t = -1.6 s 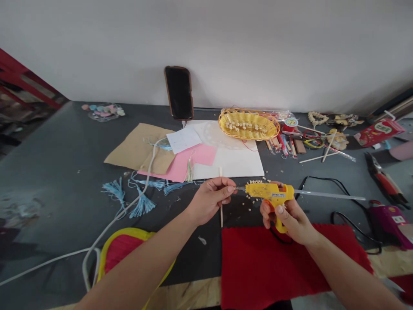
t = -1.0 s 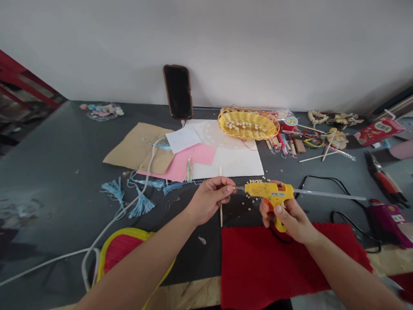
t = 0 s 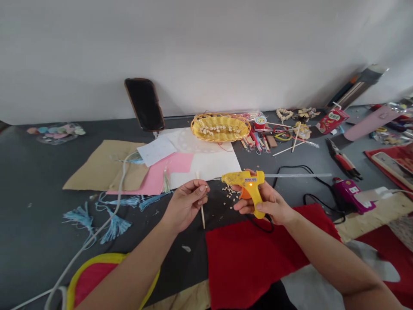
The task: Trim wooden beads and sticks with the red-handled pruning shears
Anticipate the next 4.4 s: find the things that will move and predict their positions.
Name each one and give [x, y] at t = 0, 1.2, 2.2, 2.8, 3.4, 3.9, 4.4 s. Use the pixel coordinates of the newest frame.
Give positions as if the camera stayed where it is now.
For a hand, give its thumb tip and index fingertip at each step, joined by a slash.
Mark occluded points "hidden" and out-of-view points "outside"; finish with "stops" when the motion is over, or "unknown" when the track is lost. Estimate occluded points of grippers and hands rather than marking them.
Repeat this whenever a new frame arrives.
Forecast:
yellow hot glue gun: [247, 183] [277, 212] [264, 211] stops
yellow wicker basket: [220, 127] [220, 127] hidden [191, 129] [215, 130] [211, 129] [211, 129]
thin wooden stick: [202, 208] [202, 208] [202, 208] [202, 208] [202, 208] [202, 208] [181, 211]
left hand: [209, 187]/[206, 187] [214, 196]/[216, 196] unknown
right hand: [255, 207]/[246, 173] [289, 224]/[271, 199] [274, 221]/[260, 205] [275, 222]/[258, 204] [275, 220]/[259, 203] [274, 221]/[260, 204] [274, 221]/[262, 208]

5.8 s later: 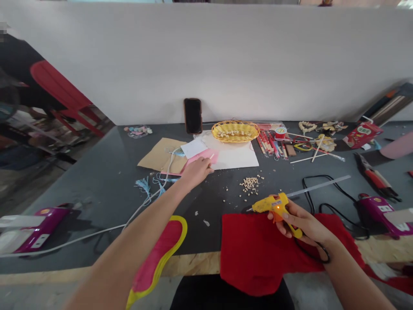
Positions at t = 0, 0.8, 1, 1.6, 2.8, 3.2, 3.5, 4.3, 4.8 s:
yellow hot glue gun: [274, 204] [274, 204] [274, 205] [275, 204] [276, 204] [293, 192] [294, 190] [314, 186] [295, 190]
thin wooden stick: [208, 162] [201, 170] stops
left hand: [211, 169]/[210, 167] [228, 186]/[227, 186] [237, 184]/[236, 186] [252, 173]/[265, 173] [254, 177]/[254, 181] [246, 197]/[241, 193] [249, 190]/[244, 189] [279, 187]/[278, 187] [233, 188]/[238, 187]
right hand: [282, 213]/[272, 200] [282, 213]/[272, 200] [281, 214]/[271, 200] [283, 213]/[273, 201] [283, 215]/[272, 200] [299, 202]/[291, 194] [299, 199]/[294, 192] [314, 195]/[312, 187] [298, 200]/[297, 189]

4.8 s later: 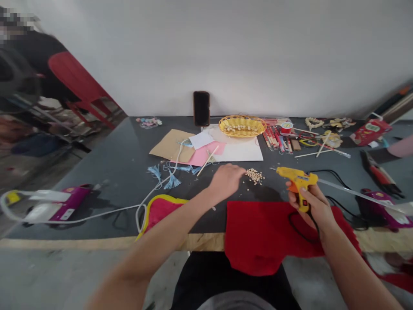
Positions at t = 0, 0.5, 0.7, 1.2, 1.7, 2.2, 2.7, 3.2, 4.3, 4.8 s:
yellow hot glue gun: [299, 179] [272, 161] [273, 161] [267, 169] [268, 172] [263, 175] stops
left hand: [238, 177]/[244, 176] [236, 185]/[239, 183] [244, 183]/[244, 183] [232, 167]/[230, 169] [230, 164]/[228, 167] [232, 167]/[231, 168] [233, 169]/[232, 170] stops
right hand: [301, 188]/[301, 179] [274, 169]/[274, 162] [275, 168]/[272, 162] [272, 176]/[268, 166] [271, 176]/[267, 165] [267, 180]/[264, 165] [265, 182]/[264, 167] stops

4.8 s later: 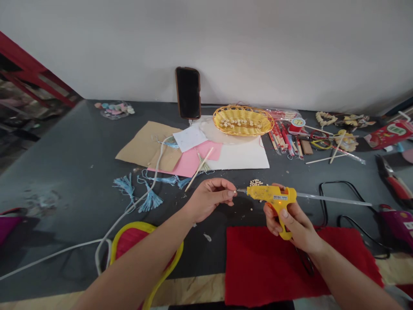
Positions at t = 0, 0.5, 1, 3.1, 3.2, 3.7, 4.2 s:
yellow hot glue gun: [275, 197] [281, 185] [291, 178] [297, 185] stops
red-handled pruning shears: [394, 183] [394, 183] [394, 183] [370, 134] [332, 152] [218, 201] [209, 211]
small wooden bead: [235, 193] [237, 194] [242, 199] hidden hidden hidden hidden
left hand: [237, 194]/[234, 191] [238, 196]/[235, 192] [243, 201]/[244, 198] [212, 193]/[216, 184] [232, 205]/[233, 187] [231, 231]/[232, 200] [246, 256]/[232, 228]
right hand: [282, 209]/[275, 188] [287, 194]/[281, 187] [304, 187]/[295, 183] [374, 155]/[390, 127] [340, 172]/[350, 142] [241, 239]/[232, 222] [235, 274]/[238, 218]

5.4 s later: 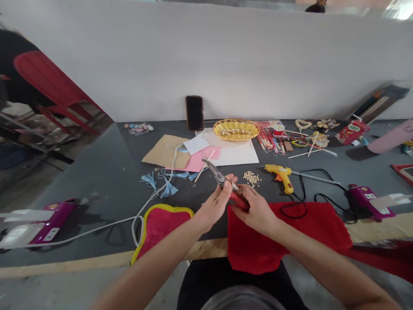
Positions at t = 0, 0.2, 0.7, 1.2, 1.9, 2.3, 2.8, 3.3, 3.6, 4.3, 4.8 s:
thin wooden stick: [204, 165] [204, 165] [204, 165] [207, 153] [212, 157] [216, 157] stops
red-handled pruning shears: [226, 184] [230, 186] [243, 180] [246, 174] [251, 170] [242, 179] [238, 185] [236, 188] stops
left hand: [230, 182]/[235, 179] [236, 188]/[239, 183] [208, 181]/[210, 174] [207, 152]/[206, 154] [218, 155]/[218, 159] [219, 161]/[220, 163] [220, 168]/[219, 169] [219, 171]/[218, 172] stops
right hand: [238, 207]/[235, 200] [243, 208]/[235, 200] [256, 204]/[243, 184] [254, 195]/[243, 177] [253, 189]/[246, 173] [254, 193]/[243, 184] [252, 198]/[240, 190] [250, 199]/[239, 192] [250, 200]/[238, 192] [250, 200]/[238, 193] [248, 200]/[241, 181]

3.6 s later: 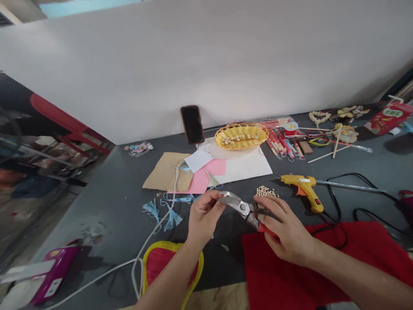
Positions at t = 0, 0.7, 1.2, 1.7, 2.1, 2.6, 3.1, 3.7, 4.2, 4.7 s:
thin wooden stick: [219, 201] [219, 201] [218, 198] [221, 192] [222, 194] [222, 193] [223, 194] [223, 196] [222, 193] [222, 197]
left hand: [227, 200]/[225, 197] [226, 201]/[224, 198] [227, 200]/[225, 200] [229, 199]/[230, 204] [230, 199]/[232, 206] [230, 199]/[232, 207] [231, 200]/[230, 206] stops
right hand: [270, 228]/[254, 220] [270, 229]/[255, 222] [267, 227]/[257, 206] [271, 230]/[252, 204] stops

